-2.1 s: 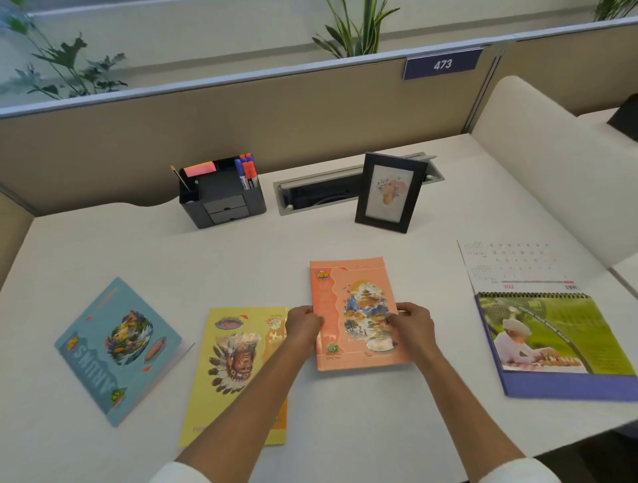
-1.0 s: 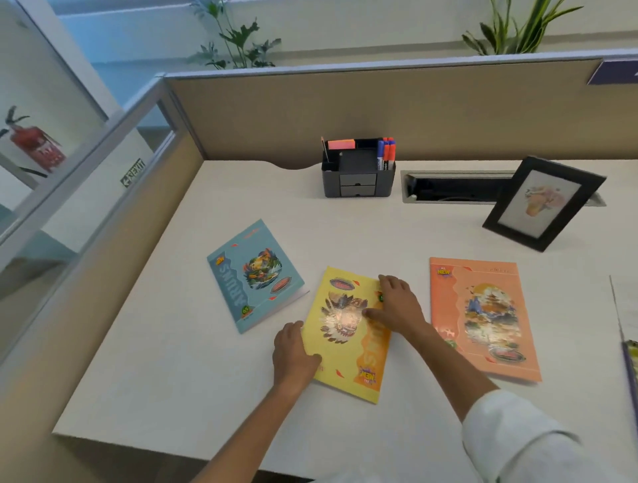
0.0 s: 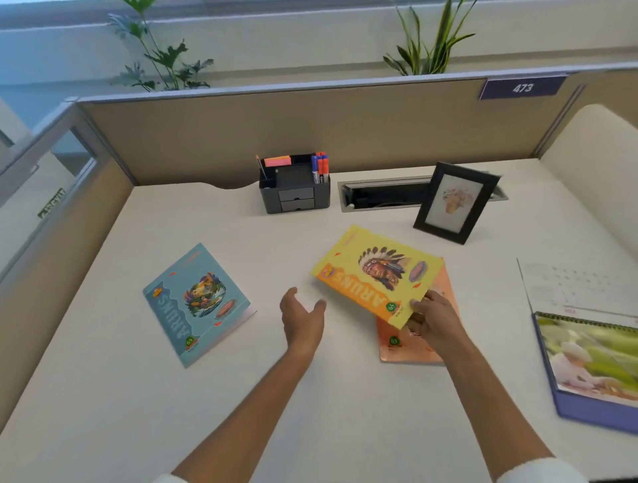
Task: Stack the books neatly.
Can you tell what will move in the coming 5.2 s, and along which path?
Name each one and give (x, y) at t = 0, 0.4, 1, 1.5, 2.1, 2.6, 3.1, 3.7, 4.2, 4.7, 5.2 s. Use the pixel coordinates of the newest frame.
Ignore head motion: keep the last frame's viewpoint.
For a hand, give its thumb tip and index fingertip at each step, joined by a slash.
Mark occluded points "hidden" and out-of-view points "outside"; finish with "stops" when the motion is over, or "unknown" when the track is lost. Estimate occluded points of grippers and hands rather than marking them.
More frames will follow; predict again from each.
orange book: (414, 324) (414, 324) (414, 324) (414, 324) (414, 324) (414, 324) (414, 324) (414, 324) (393, 267) hidden hidden
yellow book: (380, 273) (417, 300) (406, 303) (404, 303) (404, 303) (404, 303) (404, 303) (404, 303) (394, 267) hidden hidden
blue book: (196, 302) (196, 302) (196, 302) (194, 296) (201, 305) (262, 280) (391, 295) (407, 306) (392, 274) (362, 274) (335, 253)
left hand: (322, 300)/(297, 289) (382, 303)/(366, 289) (278, 281)/(273, 266) (201, 304)/(174, 324) (194, 311)/(168, 319) (234, 285)/(230, 278) (365, 288)/(363, 279) (382, 306)/(371, 292) (353, 276)/(364, 256) (321, 282)/(329, 253) (306, 280)/(307, 269)
right hand: (410, 303)/(406, 289) (419, 344)/(421, 334) (372, 324)/(369, 331) (252, 295)/(258, 287) (244, 315)/(245, 301) (286, 289)/(292, 282) (413, 306)/(421, 297) (426, 315)/(444, 315) (412, 269)/(431, 263) (384, 276)/(389, 253) (366, 274)/(366, 271)

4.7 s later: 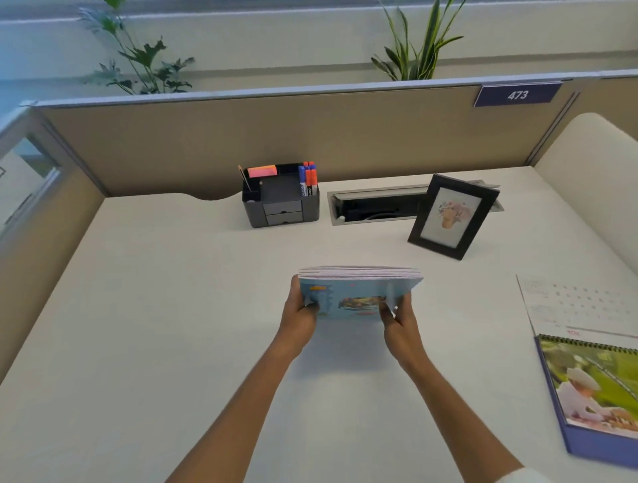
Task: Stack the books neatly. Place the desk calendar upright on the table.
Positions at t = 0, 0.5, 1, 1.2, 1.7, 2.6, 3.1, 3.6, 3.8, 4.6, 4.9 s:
blue book: (357, 297) (327, 271) (219, 276) (209, 262) (215, 256) (215, 256) (215, 256) hidden hidden hidden hidden
green and blue spiral desk calendar: (630, 402) (630, 402) (630, 402) (630, 402) (630, 402) (630, 402) (630, 402) (614, 397) (607, 395) (630, 324) (605, 325)
left hand: (312, 311)/(321, 279) (296, 305)/(297, 293) (188, 305)/(189, 301) (177, 288)/(177, 286) (166, 269)/(164, 285) (314, 282)/(322, 289) (430, 328)/(434, 340) (526, 354)/(522, 358) (556, 359)/(556, 364) (578, 256)/(570, 264) (562, 255)/(540, 266)
right hand: (382, 302)/(387, 279) (361, 297)/(361, 294) (251, 286)/(254, 286) (237, 271)/(241, 273) (251, 268)/(258, 280) (488, 369)/(480, 372) (626, 428)/(614, 420) outside outside outside outside

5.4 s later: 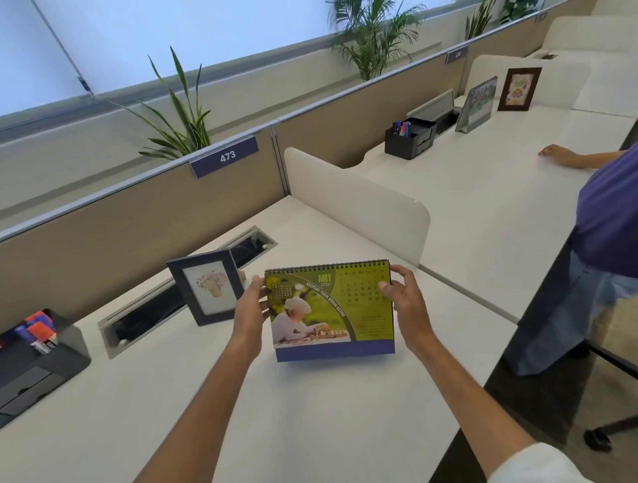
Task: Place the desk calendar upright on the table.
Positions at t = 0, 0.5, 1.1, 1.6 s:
green and blue spiral desk calendar: (331, 309) (308, 269) (301, 250) (302, 250)
left hand: (257, 276)/(277, 280) (238, 239)/(264, 247) (252, 234)/(265, 235) (257, 239)/(263, 237)
right hand: (381, 283)/(384, 270) (367, 240)/(357, 235) (355, 229)/(358, 217) (352, 234)/(353, 228)

